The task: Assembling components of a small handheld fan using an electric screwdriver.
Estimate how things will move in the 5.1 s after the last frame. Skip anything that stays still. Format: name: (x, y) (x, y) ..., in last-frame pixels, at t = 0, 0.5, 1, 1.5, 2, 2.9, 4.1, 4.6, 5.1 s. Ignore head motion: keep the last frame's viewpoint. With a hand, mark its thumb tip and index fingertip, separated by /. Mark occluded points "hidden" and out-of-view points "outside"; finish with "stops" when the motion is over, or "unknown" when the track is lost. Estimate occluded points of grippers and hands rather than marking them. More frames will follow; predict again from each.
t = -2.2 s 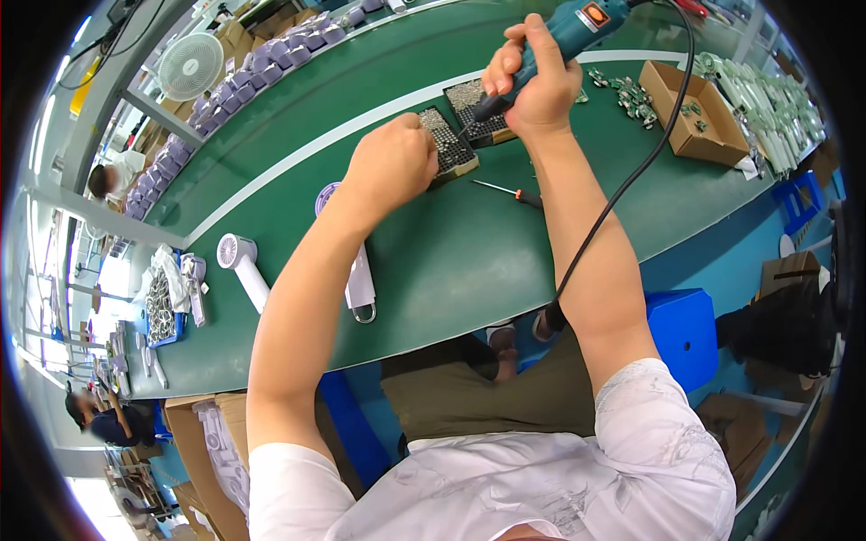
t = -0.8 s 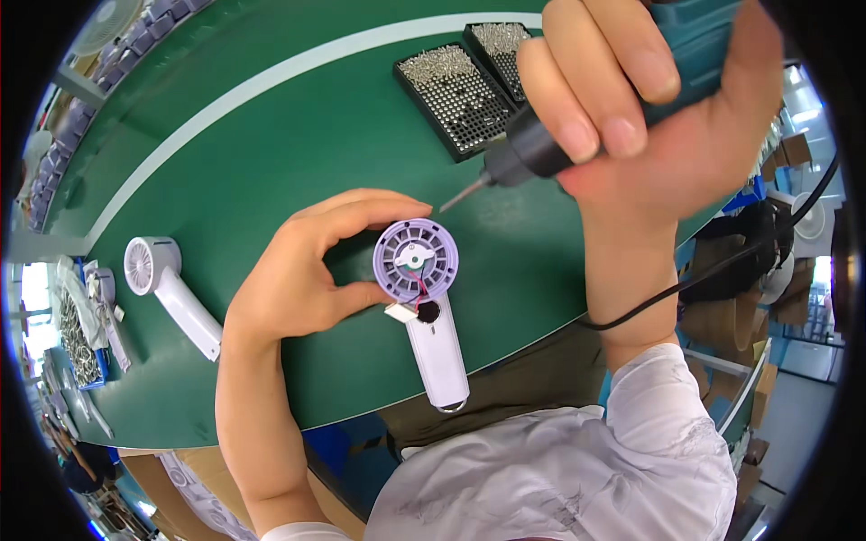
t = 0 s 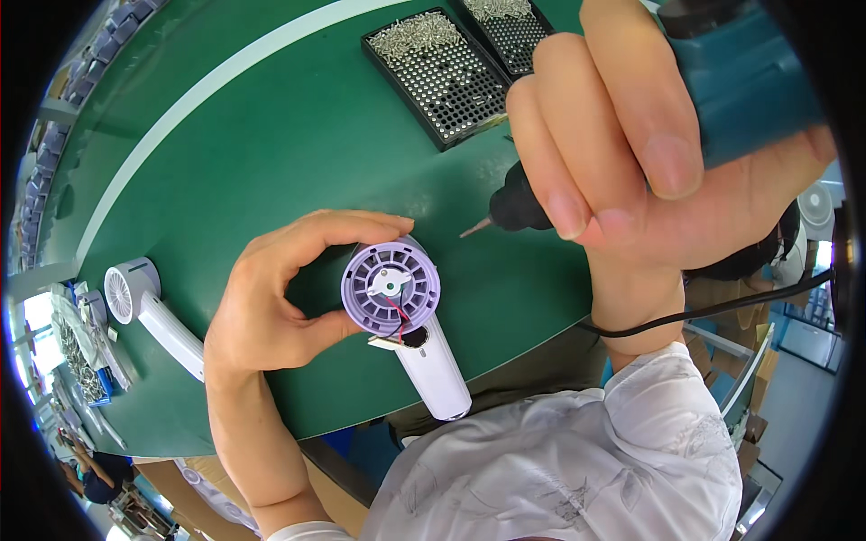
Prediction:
teal electric screwdriver: (690, 115) (609, 539) outside outside (302, 532) (716, 345) (778, 93) (778, 93) (825, 322)
handheld fan body with purple motor housing: (414, 335) (421, 318) (421, 323) (424, 325) (423, 328) (420, 331) (430, 342) (430, 342) (422, 328)
left hand: (371, 316)/(390, 235) (372, 310)/(384, 217) (380, 309)/(392, 222) (380, 307)/(389, 226) (381, 310)/(388, 232) (389, 308)/(400, 215) (440, 118)/(441, 92) (364, 198)/(386, 106) (384, 322)/(395, 221)

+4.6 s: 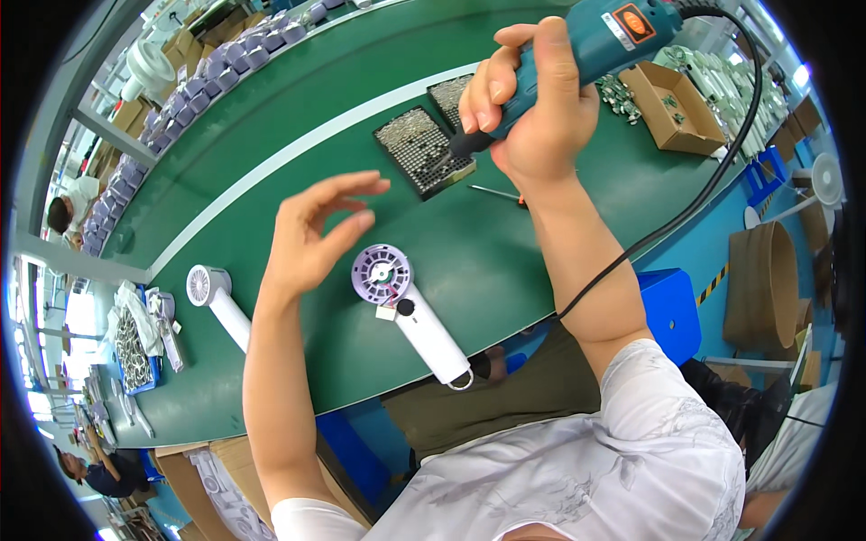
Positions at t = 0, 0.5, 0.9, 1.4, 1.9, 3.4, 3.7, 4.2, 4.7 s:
teal electric screwdriver: (562, 65) (367, 141) (336, 151) (322, 160) (322, 154) (323, 152) (322, 150) (411, 141) (482, 99)
left hand: (371, 222)/(381, 170) (386, 307)/(394, 241) (386, 304)/(390, 256) (387, 298)/(388, 256) (388, 298)/(387, 259) (389, 299)/(390, 251) (389, 300)/(389, 251) (389, 303)/(400, 237) (386, 301)/(389, 227)
right hand: (559, 25)/(497, 35) (323, 160)/(300, 165) (288, 180)/(303, 188) (276, 205)/(297, 199) (277, 195)/(301, 201) (277, 209)/(294, 200) (277, 207)/(296, 200) (426, 107)/(335, 131) (513, 36)/(438, 61)

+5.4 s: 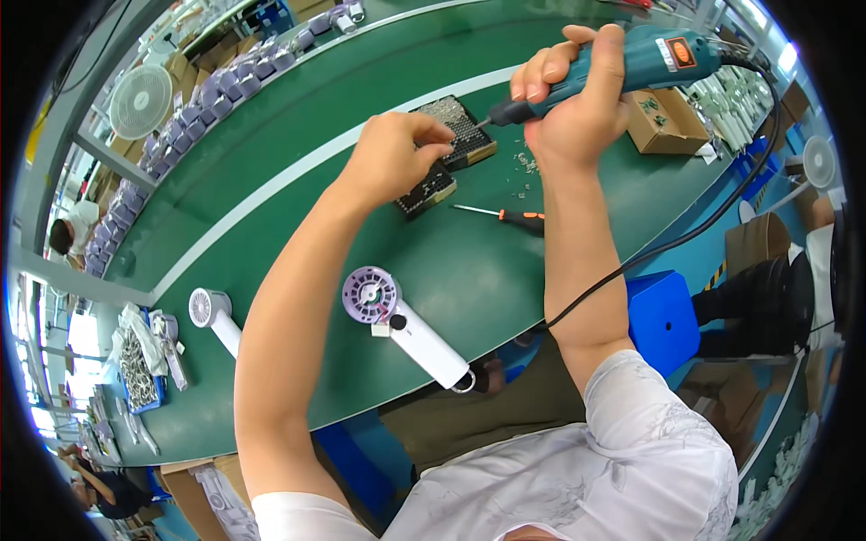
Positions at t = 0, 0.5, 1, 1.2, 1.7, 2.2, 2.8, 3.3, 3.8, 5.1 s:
teal electric screwdriver: (609, 70) (620, 67) (354, 200) (290, 255) (283, 257) (262, 279) (268, 266) (295, 240) (283, 255) (387, 172)
left hand: (440, 150)/(443, 138) (416, 135)/(421, 118) (368, 340)/(375, 259) (368, 325)/(376, 264) (368, 324)/(376, 262) (369, 325)/(377, 262) (369, 326)/(377, 261) (371, 327)/(377, 267) (367, 332)/(373, 271) (367, 337)/(372, 280)
right hand: (614, 36)/(564, 32) (609, 37)/(559, 28) (423, 123)/(347, 153) (357, 191)/(314, 200) (332, 205)/(314, 213) (300, 249)/(319, 247) (310, 236)/(319, 237) (359, 205)/(327, 205) (322, 271)/(326, 247) (391, 203)/(362, 199)

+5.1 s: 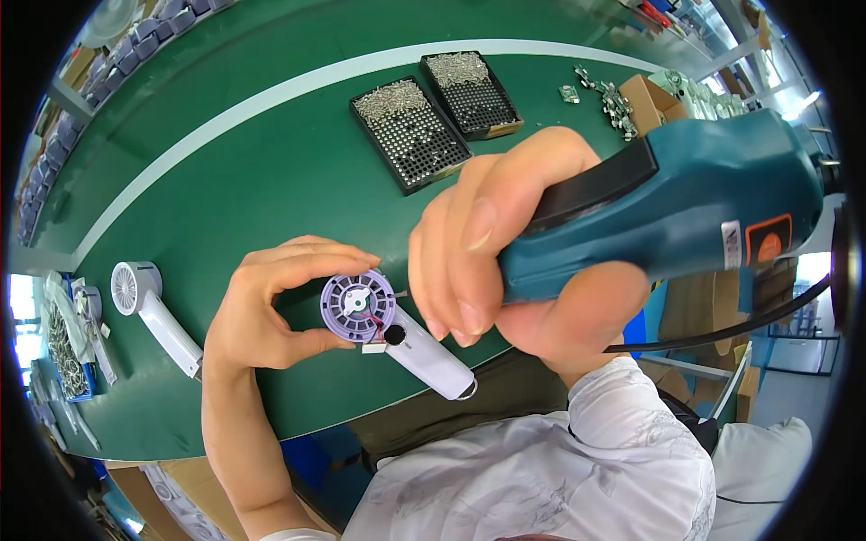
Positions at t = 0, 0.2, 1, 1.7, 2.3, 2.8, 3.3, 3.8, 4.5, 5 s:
teal electric screwdriver: (643, 216) (635, 223) (523, 271) (667, 266) (670, 184) (617, 182) (627, 194) stops
handheld fan body with purple motor housing: (394, 334) (393, 333) (399, 329) (400, 316) (371, 283) (374, 269) (385, 264) (375, 258) (205, 183) (200, 204)
metal D-ring: (467, 391) (467, 391) (467, 391) (467, 391) (467, 391) (466, 363) (469, 353) hidden hidden (262, 300)
left hand: (348, 340)/(365, 271) (345, 339)/(363, 270) (357, 330)/(373, 260) (354, 320)/(370, 244) (330, 299)/(342, 204) (338, 295)/(344, 209) (343, 293)/(351, 208) (340, 272)/(328, 177) (217, 202)/(267, 146) (194, 183)/(236, 164)
right hand: (662, 296)/(464, 192) (578, 379)/(429, 227) (392, 363)/(390, 260) (711, 268)/(578, 178) (638, 166)/(653, 145) (620, 191)/(609, 157) (634, 175)/(619, 151) (427, 325)/(434, 278) (275, 223)/(270, 174) (270, 212)/(259, 259)

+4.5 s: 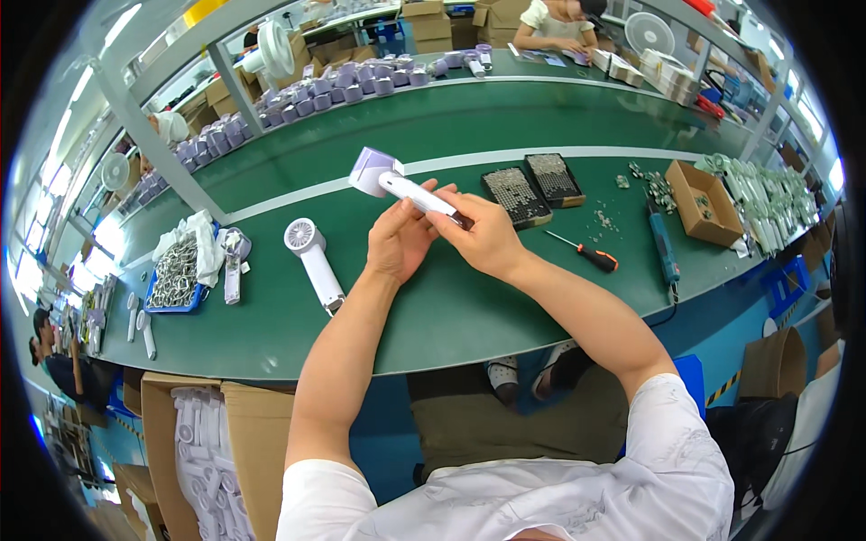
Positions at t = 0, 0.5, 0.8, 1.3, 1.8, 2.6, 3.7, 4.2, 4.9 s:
handheld fan body with purple motor housing: (399, 187) (381, 205) (377, 206) (385, 204) (385, 203) (378, 209) (382, 210) (376, 208) (386, 208)
white fan cover with grille: (403, 197) (389, 201) (386, 203) (393, 203) (393, 204) (386, 206) (392, 203) (386, 202) (394, 204)
left hand: (407, 196)/(434, 184) (384, 189)/(409, 192) (365, 188)/(405, 205) (373, 190)/(411, 214) (377, 189)/(411, 215) (363, 197)/(401, 207) (369, 192)/(403, 204) stops
right hand: (436, 218)/(437, 195) (428, 221)/(410, 250) (418, 246)/(416, 267) (412, 257)/(416, 270) (414, 259)/(419, 271) (412, 258)/(434, 258) (414, 248)/(430, 257) (416, 246)/(423, 266) (424, 251)/(426, 260)

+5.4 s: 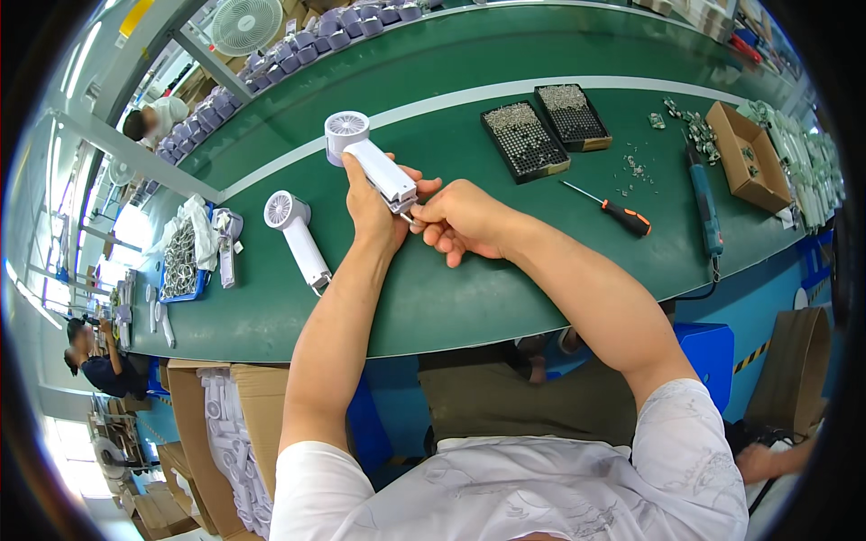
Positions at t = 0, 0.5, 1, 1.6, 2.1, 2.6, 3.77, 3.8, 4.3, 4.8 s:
handheld fan body with purple motor housing: (365, 166) (417, 174) (447, 190) (429, 222) (432, 227) (432, 224) (441, 217) stops
white fan cover with grille: (375, 160) (431, 168) (465, 188) (445, 220) (446, 224) (449, 222) (464, 209) (464, 208) (504, 169) (452, 133)
metal D-ring: (410, 215) (494, 224) stops
left hand: (342, 156)/(392, 157) (402, 151)/(449, 182) (420, 155)/(480, 192) (384, 153)/(437, 163) (381, 151)/(442, 166) (384, 151)/(436, 169) (382, 148)/(438, 162) (381, 148)/(438, 162) (378, 142)/(441, 170) (373, 149)/(440, 171)
right hand: (417, 207)/(420, 226) (478, 176)/(519, 173) (453, 158)/(470, 119) (429, 198)/(437, 150) (431, 195)/(440, 152) (434, 192)/(443, 152) (446, 175)/(453, 137) (446, 174)/(454, 136) (485, 125)/(490, 103) (419, 125)/(428, 86)

